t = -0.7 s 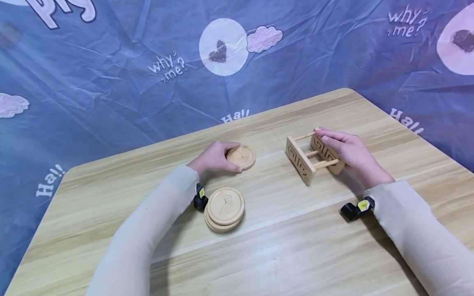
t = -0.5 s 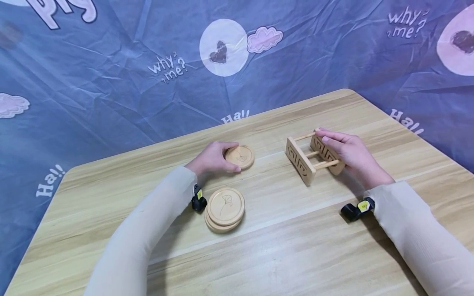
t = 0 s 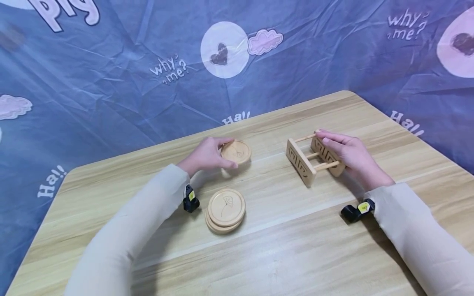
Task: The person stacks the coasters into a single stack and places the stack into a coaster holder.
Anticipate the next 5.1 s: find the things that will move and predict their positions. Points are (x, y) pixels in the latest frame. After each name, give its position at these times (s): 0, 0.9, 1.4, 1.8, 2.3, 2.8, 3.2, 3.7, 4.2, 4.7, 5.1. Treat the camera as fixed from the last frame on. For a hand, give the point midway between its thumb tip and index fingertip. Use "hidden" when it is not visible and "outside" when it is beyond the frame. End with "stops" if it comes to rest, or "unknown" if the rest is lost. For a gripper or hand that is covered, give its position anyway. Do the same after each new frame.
round wooden coaster: (236, 153) (241, 166) (234, 191) (230, 203) (227, 205) (226, 205) (225, 206) (225, 206) (221, 206) (222, 205) (226, 204)
left hand: (239, 153) (245, 166) (238, 192) (231, 204) (230, 208) (229, 208) (223, 207) (207, 212) (222, 217) (225, 215) (222, 212)
right hand: (325, 135) (325, 136) (326, 137) (325, 137) (325, 137) (326, 136) (328, 132) (246, 177) (224, 207) (230, 215) (230, 209)

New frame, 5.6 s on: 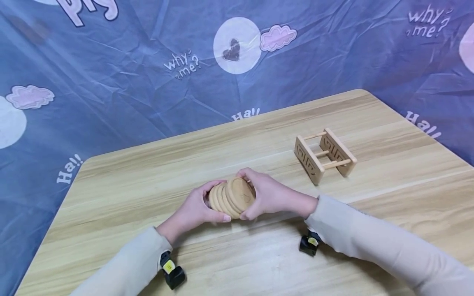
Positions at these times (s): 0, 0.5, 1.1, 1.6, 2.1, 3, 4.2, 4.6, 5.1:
round wooden coaster: (241, 195) (246, 194) (246, 199) (247, 199) (262, 188) (335, 142) (352, 132) (348, 139) (347, 140)
stack of wooden coasters: (230, 199) (235, 198) (234, 202) (235, 202) (248, 191) (316, 147) (337, 137) (334, 142) (332, 144)
left hand: (232, 200) (238, 199) (239, 204) (241, 206) (253, 195) (322, 152) (344, 140) (342, 145) (339, 151)
right hand: (243, 202) (245, 200) (244, 207) (245, 207) (256, 196) (325, 147) (346, 137) (343, 143) (339, 148)

